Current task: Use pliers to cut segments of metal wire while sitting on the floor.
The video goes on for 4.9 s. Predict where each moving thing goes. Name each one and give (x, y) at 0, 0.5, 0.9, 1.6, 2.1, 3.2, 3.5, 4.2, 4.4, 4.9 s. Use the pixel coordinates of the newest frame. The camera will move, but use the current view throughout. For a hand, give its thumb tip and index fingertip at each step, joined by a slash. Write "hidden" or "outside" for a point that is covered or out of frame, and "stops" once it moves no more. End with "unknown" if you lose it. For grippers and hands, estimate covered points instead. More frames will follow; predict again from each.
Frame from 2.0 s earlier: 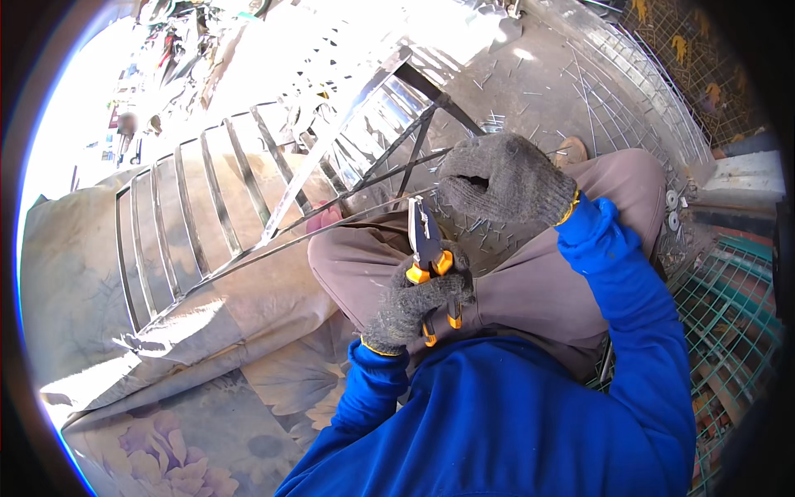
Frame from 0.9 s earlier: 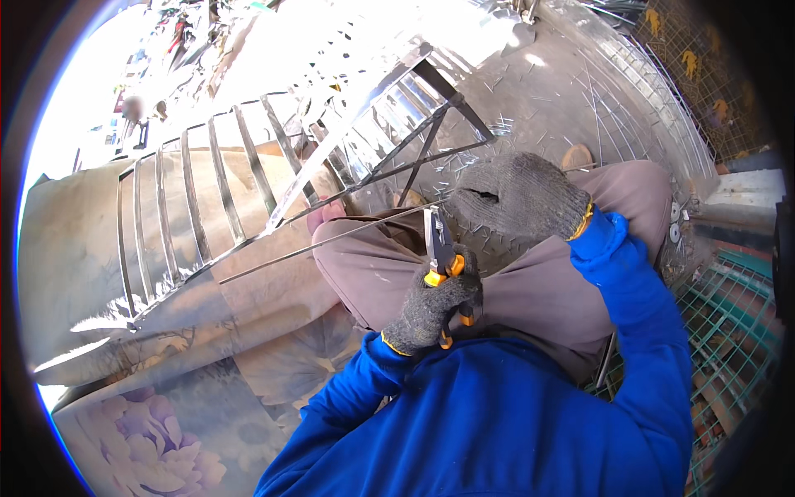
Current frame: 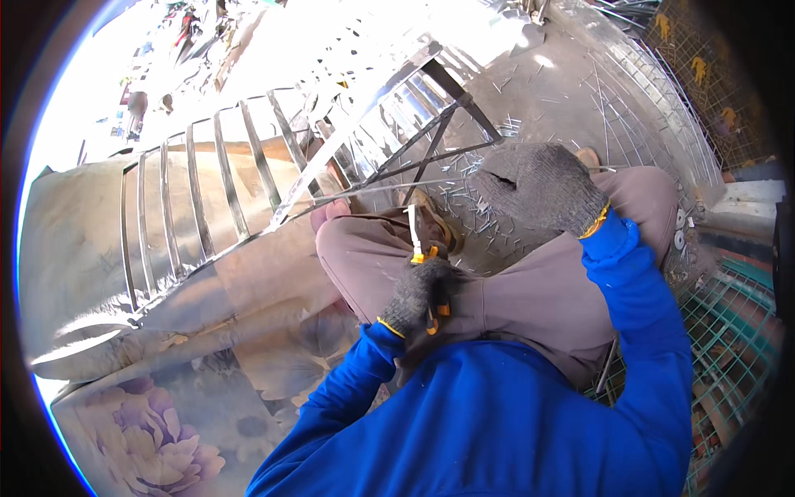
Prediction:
pliers with yellow and black handles: (424, 258) (437, 250) (395, 230) (370, 223) (431, 261) (436, 266) (442, 269) (483, 365) (433, 273) (424, 250)
long thin metal wire: (373, 189) (363, 189) (345, 225) (330, 219) (311, 207) (319, 239) (326, 244) (342, 230) (342, 180) (336, 172)
left hand: (448, 267)/(449, 263) (455, 265)/(460, 235) (412, 220)/(418, 209) (381, 213)/(397, 205) (446, 288)/(453, 248) (454, 295)/(462, 264) (465, 277)/(465, 269) (479, 413)/(495, 381) (463, 303)/(465, 286) (450, 258)/(448, 227)
right hand: (484, 182)/(491, 173) (471, 188)/(483, 168) (442, 238)/(464, 219) (460, 201)/(456, 184) (470, 187)/(462, 184) (474, 203)/(470, 198) (475, 206)/(469, 195) (456, 220)/(447, 214) (471, 189)/(468, 178) (474, 192)/(468, 178)

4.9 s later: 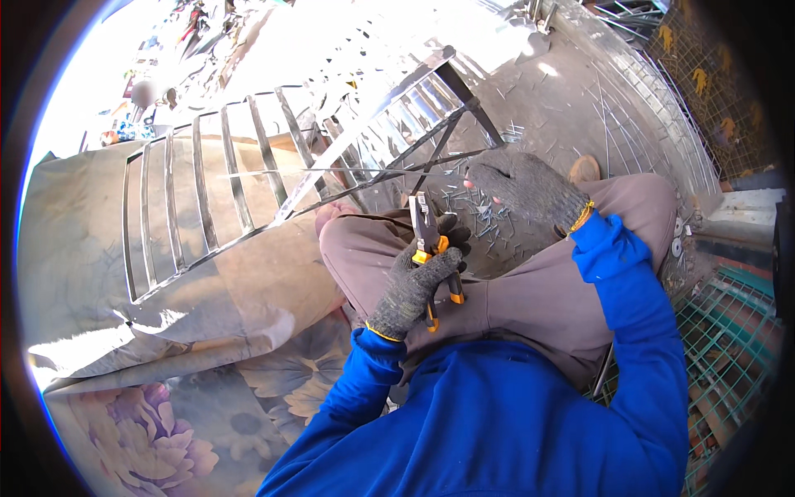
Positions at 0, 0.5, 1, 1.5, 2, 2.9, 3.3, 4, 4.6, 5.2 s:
pliers with yellow and black handles: (430, 250) (407, 223) (413, 218) (416, 220) (432, 221) (411, 206) (397, 201) (468, 239) (470, 232) (469, 227)
long thin metal wire: (345, 169) (321, 164) (368, 151) (373, 149) (374, 152) (359, 140) (353, 129) (358, 120) (368, 107) (357, 101)
left hand: (455, 257)/(453, 227) (433, 221)/(435, 203) (436, 215)/(436, 189) (438, 211)/(436, 185) (459, 218)/(460, 197) (439, 202)/(439, 183) (424, 194)/(428, 166) (491, 261)/(493, 234) (495, 257)/(493, 248) (482, 265)/(491, 240)
right hand: (481, 194)/(475, 180) (478, 216)/(470, 207) (484, 208)/(484, 205) (486, 207)/(481, 195) (489, 209)/(479, 194) (486, 210)/(474, 194) (491, 209)/(484, 209) (496, 153)/(493, 160) (490, 160)/(485, 158) (492, 157)/(486, 165)

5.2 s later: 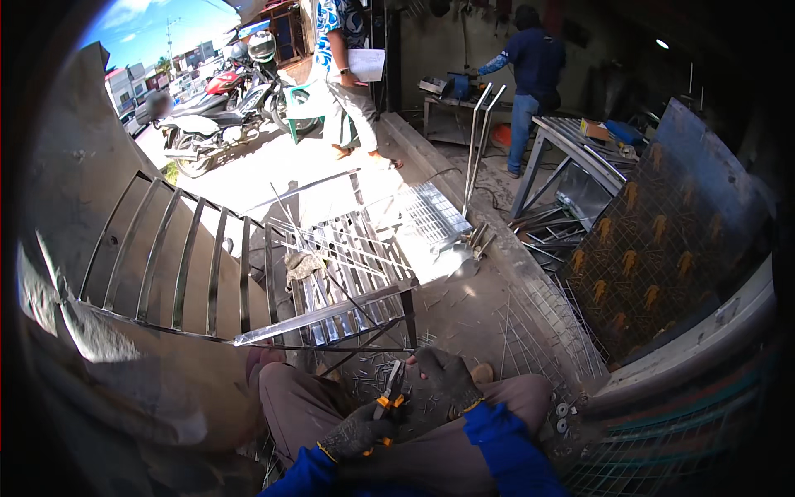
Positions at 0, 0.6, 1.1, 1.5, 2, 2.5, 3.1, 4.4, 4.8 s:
pliers with yellow and black handles: (389, 401) (403, 404) (407, 408) (409, 410) (409, 410) stops
long thin metal wire: (338, 286) (309, 324) (301, 335) (291, 335) (290, 333) (292, 328) (289, 326) (283, 356) (285, 367)
left hand: (395, 428)/(403, 414) (407, 430)/(413, 420) (412, 437)/(418, 420) (413, 439)/(421, 413) (411, 441)/(419, 417) (415, 441)/(422, 418) (415, 441)/(421, 422) stops
right hand: (418, 357)/(410, 361) (425, 352)/(426, 370) (423, 358)/(421, 362) (424, 360)/(420, 361) (420, 360)/(418, 363) (422, 356)/(422, 365) (420, 358)/(419, 364) (416, 366)/(415, 366) (415, 368)/(413, 369)

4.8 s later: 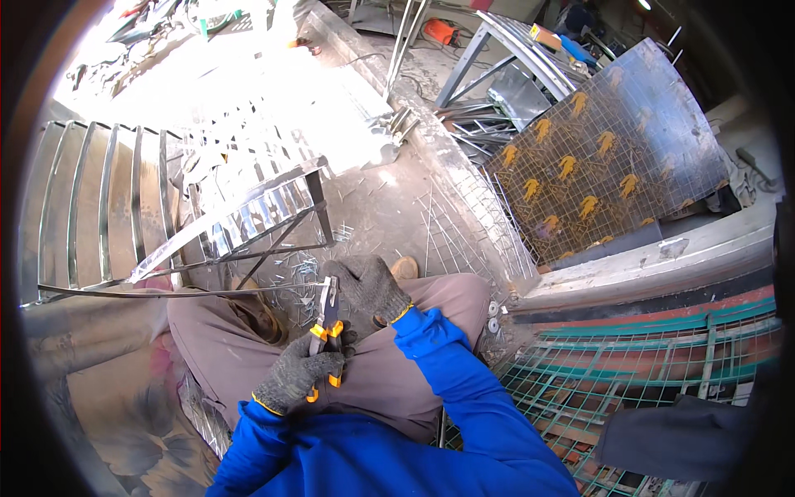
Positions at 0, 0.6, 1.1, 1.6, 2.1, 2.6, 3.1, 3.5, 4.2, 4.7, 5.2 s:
pliers with yellow and black handles: (327, 329) (332, 336) (330, 334) (329, 335) (327, 334) (324, 339) (372, 372) (303, 337) (272, 283) (267, 282) (259, 279)
long thin metal wire: (186, 294) (177, 289) (173, 276) (180, 315) (178, 306) (181, 303) (262, 220) (243, 232) (239, 255) (228, 257) (223, 256)
left hand: (339, 359)/(344, 338) (342, 366)/(348, 347) (346, 365)/(347, 353) (344, 365)/(348, 343) (344, 358)/(347, 350) (340, 370)/(347, 361) (370, 414)/(380, 400) (314, 372)/(322, 372) (292, 309)/(292, 285) (283, 306)/(286, 289) (279, 304)/(282, 293)
right hand: (330, 269)/(328, 269) (338, 268)/(337, 272) (336, 263)/(339, 266) (334, 266)/(341, 274) (331, 268)/(340, 275) (326, 270)/(337, 282) (326, 253)/(335, 279) (333, 276)/(332, 265) (342, 283)/(334, 268) (325, 305)/(323, 289) (325, 305)/(332, 292)

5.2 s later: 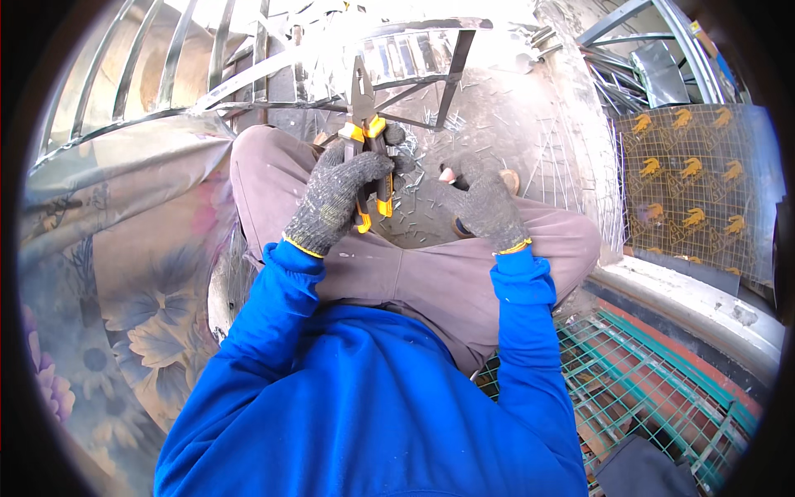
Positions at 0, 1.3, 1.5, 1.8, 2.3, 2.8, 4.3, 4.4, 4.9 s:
pliers with yellow and black handles: (364, 129) (416, 217) (421, 222) (422, 217) (419, 220) (410, 234) (380, 186) (373, 177) (379, 178)
long thin metal wire: (323, 93) (271, 76) (267, 100) (257, 103) (252, 107) (315, 131) (266, 166) (257, 187) (267, 211)
left hand: (381, 164)/(387, 153) (415, 259)/(430, 240) (418, 264)/(429, 254) (418, 263)/(427, 253) (428, 250)/(431, 246) (417, 268)/(424, 265) (404, 197)/(412, 209) (400, 184)/(412, 195) (404, 190)/(412, 192)
right hand: (432, 185)/(444, 173) (460, 160)/(458, 139) (462, 164)/(455, 139) (461, 166)/(455, 139) (460, 168)/(452, 145) (438, 180)/(434, 162) (431, 205)/(445, 162) (403, 244)/(423, 185) (388, 240)/(416, 188)

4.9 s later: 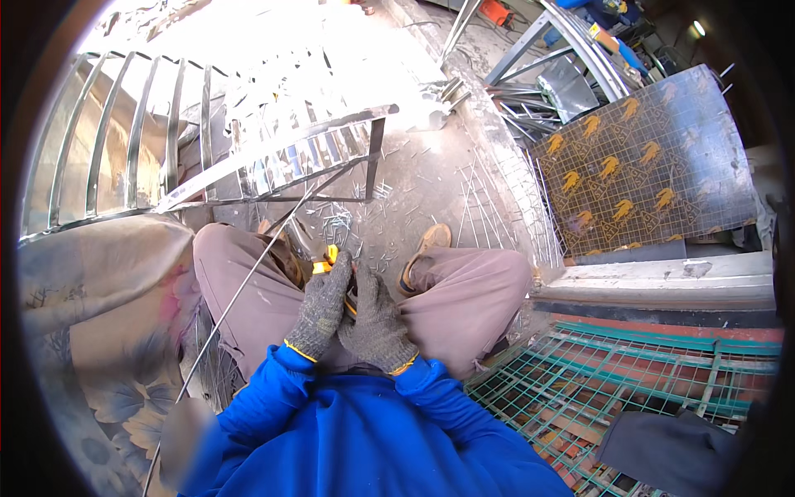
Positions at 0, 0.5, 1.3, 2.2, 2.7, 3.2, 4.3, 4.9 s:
pliers with yellow and black handles: (323, 260) (344, 256) (322, 274) (368, 274) (390, 300) (367, 317) (381, 349) (377, 329)
long thin metal wire: (234, 301) (234, 311) (228, 308) (307, 252) (315, 233) (331, 248) (372, 286) (375, 269)
left hand: (346, 266)/(353, 266) (358, 326)/(356, 307) (297, 242)/(290, 231) (322, 269)/(329, 224) (315, 238)/(333, 215) (325, 253)/(341, 228) (360, 303)/(373, 280) (363, 289)/(373, 257)
right hand: (341, 311)/(356, 263) (348, 299)/(366, 258) (347, 306)/(351, 265) (391, 314)/(399, 261) (396, 355)/(391, 311) (378, 366)/(356, 328) (374, 381)/(355, 368) (367, 364)/(357, 352)

